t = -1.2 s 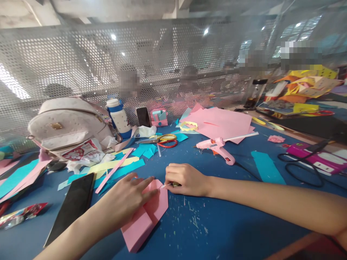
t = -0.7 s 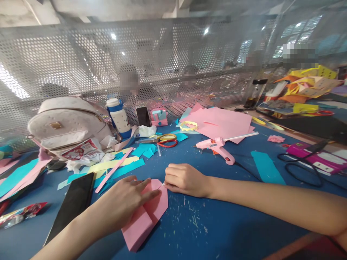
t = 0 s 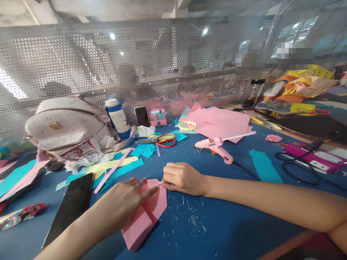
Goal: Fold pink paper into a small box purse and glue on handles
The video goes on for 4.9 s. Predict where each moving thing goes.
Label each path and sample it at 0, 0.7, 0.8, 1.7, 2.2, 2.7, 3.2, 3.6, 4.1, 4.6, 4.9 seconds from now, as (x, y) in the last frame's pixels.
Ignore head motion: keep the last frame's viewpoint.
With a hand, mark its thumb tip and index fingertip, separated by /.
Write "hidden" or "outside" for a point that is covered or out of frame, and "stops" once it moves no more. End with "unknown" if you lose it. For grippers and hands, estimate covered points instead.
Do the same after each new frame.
left hand: (132, 199)/(158, 188) (134, 198)/(157, 187) (135, 198)/(157, 187) (132, 199)/(157, 188) (132, 199)/(157, 188) (131, 200)/(157, 188) (132, 200)/(157, 188) (131, 200)/(158, 187) (128, 205)/(156, 187) (137, 198)/(162, 187) (137, 197)/(162, 184)
right hand: (162, 185)/(168, 183) (163, 183)/(167, 184) (162, 182)/(167, 183) (164, 179)/(167, 180) (161, 180)/(164, 181) (163, 180)/(165, 180) (162, 181)/(165, 181) (164, 180)/(166, 180) stops

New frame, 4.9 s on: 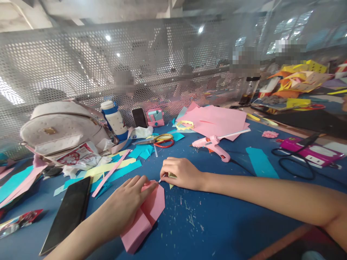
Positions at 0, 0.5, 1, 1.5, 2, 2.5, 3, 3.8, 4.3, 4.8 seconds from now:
pink folded paper box: (143, 217) (143, 218) (143, 217) (140, 216) (132, 220) (145, 192) (143, 183) (141, 183) (145, 187) (148, 190)
small pale paper handle strip: (160, 181) (160, 181) (160, 180) (159, 178) (160, 176) hidden hidden hidden hidden (146, 154)
left hand: (134, 199)/(159, 185) (134, 198)/(159, 185) (135, 200)/(159, 187) (143, 185)/(148, 178) (141, 191)/(132, 192) (140, 170)/(134, 173) (127, 182)/(133, 182) (125, 180)/(131, 181) (129, 179)/(136, 180) (134, 173)/(132, 181)
right hand: (161, 179)/(163, 179) (161, 179)/(163, 179) (161, 177)/(163, 178) (161, 176)/(163, 177) (163, 172)/(163, 174) (161, 167)/(154, 169) (157, 173)/(157, 172) (147, 172)/(145, 171) (148, 172)/(147, 173) (151, 151)/(149, 157)

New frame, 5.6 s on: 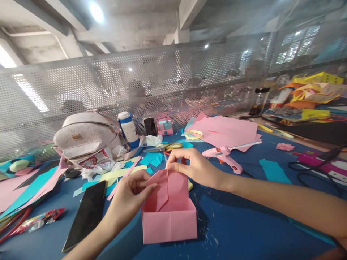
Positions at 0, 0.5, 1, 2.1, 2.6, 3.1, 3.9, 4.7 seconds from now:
pink folded paper box: (169, 207) (168, 205) (170, 208) (172, 214) (169, 231) (166, 235) (166, 232) (104, 232)
small pale paper handle strip: (167, 171) (167, 164) hidden hidden hidden hidden hidden hidden
left hand: (161, 183)/(151, 189) (163, 186)/(151, 189) (161, 183)/(153, 191) (166, 187)/(158, 191) (170, 195)/(156, 203) (172, 199)/(159, 209) (171, 197)/(161, 206) (119, 185)/(117, 190)
right hand: (165, 164)/(169, 171) (168, 158)/(169, 164) (166, 173)/(170, 175) (166, 171)/(168, 176) (164, 185)/(167, 190) (163, 189)/(165, 192) (166, 173)/(171, 179) (165, 185)/(177, 188)

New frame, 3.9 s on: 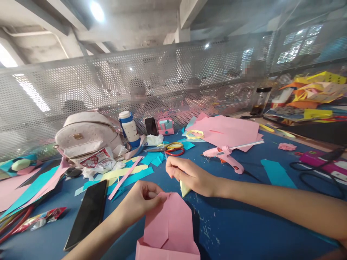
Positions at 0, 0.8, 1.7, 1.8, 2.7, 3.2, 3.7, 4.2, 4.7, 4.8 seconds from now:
pink folded paper box: (168, 231) (106, 230) (125, 237) (123, 237) (125, 238) stops
left hand: (173, 196)/(163, 205) (120, 185)/(118, 189) (140, 194)/(137, 201) (140, 196)/(137, 202) (141, 200)/(138, 204) stops
right hand: (167, 172)/(172, 179) (166, 185)/(179, 188) (168, 189)/(164, 187) (168, 188)/(164, 187) (170, 185)/(168, 184) (171, 189)/(169, 188) (180, 191)/(167, 191) (174, 192)/(171, 187) (182, 191)/(170, 192) (183, 191)/(172, 192)

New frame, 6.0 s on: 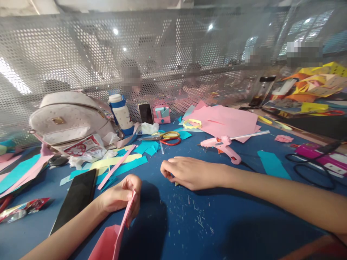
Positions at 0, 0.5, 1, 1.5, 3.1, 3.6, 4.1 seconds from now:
pink folded paper box: (115, 233) (115, 233) (114, 234) (113, 236) (115, 236) (111, 243) (114, 241)
right hand: (174, 179)/(168, 180) (171, 184)/(167, 182) (179, 182)/(176, 180) (214, 202)/(212, 201) unknown

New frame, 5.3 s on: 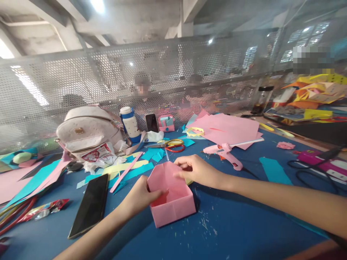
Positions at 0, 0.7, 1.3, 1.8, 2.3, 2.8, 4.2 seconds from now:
pink folded paper box: (171, 195) (176, 208) (185, 189) (188, 193) (189, 218) (179, 200) (180, 206)
left hand: (168, 192)/(162, 194) (169, 194)/(166, 192) (175, 200)/(161, 169) (175, 188)/(181, 181) (174, 215)/(169, 218) (163, 173)/(164, 163) unknown
right hand: (174, 176)/(179, 177) (187, 201)/(191, 197) (191, 190)/(181, 165) (189, 182)/(189, 187) (191, 206)/(197, 202) (191, 192)/(196, 196) (197, 199)/(197, 205)

